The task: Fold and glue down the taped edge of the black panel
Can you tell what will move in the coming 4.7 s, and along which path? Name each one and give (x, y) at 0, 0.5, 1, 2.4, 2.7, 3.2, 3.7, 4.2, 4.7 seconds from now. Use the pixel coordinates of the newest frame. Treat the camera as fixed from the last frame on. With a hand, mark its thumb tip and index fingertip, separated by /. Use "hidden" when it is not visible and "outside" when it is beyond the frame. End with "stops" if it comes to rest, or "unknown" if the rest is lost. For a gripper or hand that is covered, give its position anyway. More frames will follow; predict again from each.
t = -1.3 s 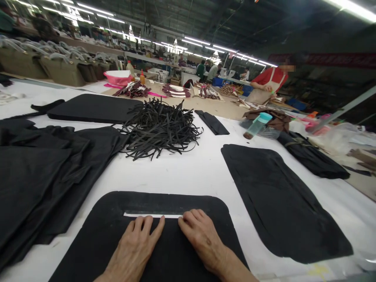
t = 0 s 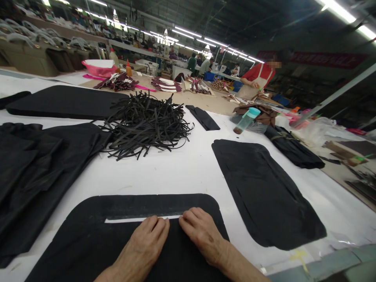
black rounded panel with a slit: (150, 243) (148, 242) (150, 239) (146, 244) (145, 245) (141, 247) (136, 247) (138, 242) (139, 242)
left hand: (156, 231)/(169, 221) (163, 236)/(180, 218) (174, 228)/(192, 217) (163, 242)/(164, 225) (154, 242)/(158, 225) (79, 258)/(110, 230) (88, 226)/(106, 224) (93, 222)/(107, 227) (100, 220)/(107, 227)
right hand: (183, 227)/(180, 226) (190, 225)/(186, 225) (208, 223)/(200, 225) (174, 232)/(165, 224) (176, 229)/(164, 225) (181, 231)/(167, 225) (154, 226)/(147, 232) (128, 223)/(120, 225) (126, 219)/(121, 223)

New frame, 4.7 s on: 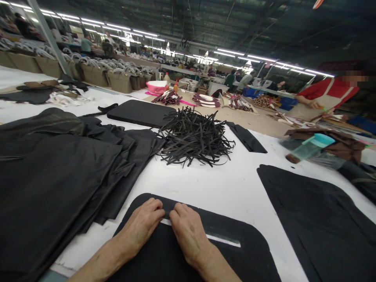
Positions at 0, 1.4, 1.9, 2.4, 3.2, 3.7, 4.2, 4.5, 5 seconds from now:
left hand: (158, 215)/(163, 223) (161, 208)/(163, 216) (165, 216)/(173, 217) (163, 225)/(179, 218) (171, 232)/(186, 227) (165, 230)/(186, 223) (169, 232)/(184, 222) (173, 235)/(187, 222) (187, 231)/(207, 224)
right hand: (174, 222)/(172, 224) (189, 218)/(185, 222) (191, 215)/(186, 218) (189, 217)/(186, 219) (191, 218)/(187, 222) (214, 229)/(213, 233) (217, 225)/(214, 230) (216, 222)/(213, 227) (217, 223)/(214, 227)

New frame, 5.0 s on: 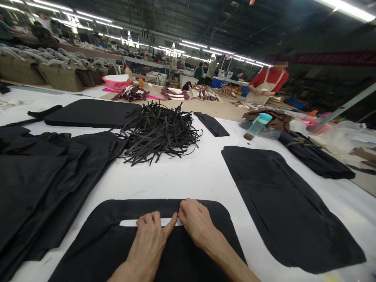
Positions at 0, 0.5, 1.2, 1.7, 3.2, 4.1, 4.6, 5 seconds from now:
black rounded panel with a slit: (159, 248) (160, 243) stops
left hand: (154, 228)/(175, 214) (165, 231)/(176, 218) (170, 233)/(181, 217) (179, 230)/(190, 216) (176, 232)/(187, 218) (189, 227)/(202, 216) stops
right hand: (184, 210)/(182, 215) (192, 219)/(188, 212) (199, 210)/(197, 215) (199, 214)/(198, 217) (205, 212)/(203, 216) (212, 216)/(210, 218) (215, 216)/(214, 217) (207, 210)/(203, 216)

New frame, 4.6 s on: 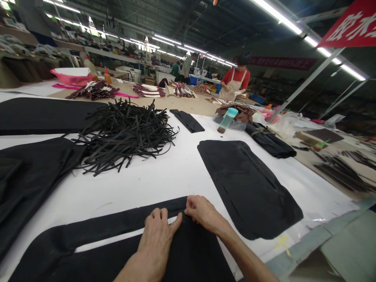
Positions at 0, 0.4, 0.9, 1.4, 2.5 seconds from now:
black rounded panel with a slit: (132, 252) (131, 255) (130, 257) (129, 259) (126, 261)
left hand: (166, 231)/(182, 214) (164, 232)/(180, 214) (138, 238)/(155, 219) (150, 237)/(163, 219) (131, 268)/(136, 232)
right hand: (190, 211)/(190, 213) (181, 208)/(178, 215) (171, 217)/(175, 222) (171, 216)/(173, 215) (164, 217)/(167, 224)

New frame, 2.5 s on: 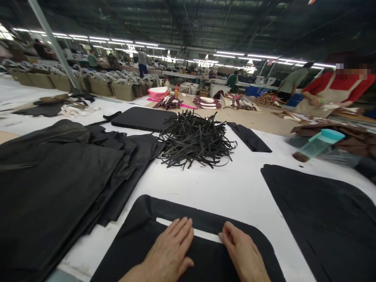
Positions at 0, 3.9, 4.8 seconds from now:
black rounded panel with a slit: (187, 252) (179, 234) (194, 240)
left hand: (190, 261)/(197, 231) (167, 250)/(171, 240) (183, 218)/(183, 215)
right hand: (222, 233)/(226, 242) (208, 233)/(197, 227) (189, 264)/(200, 224)

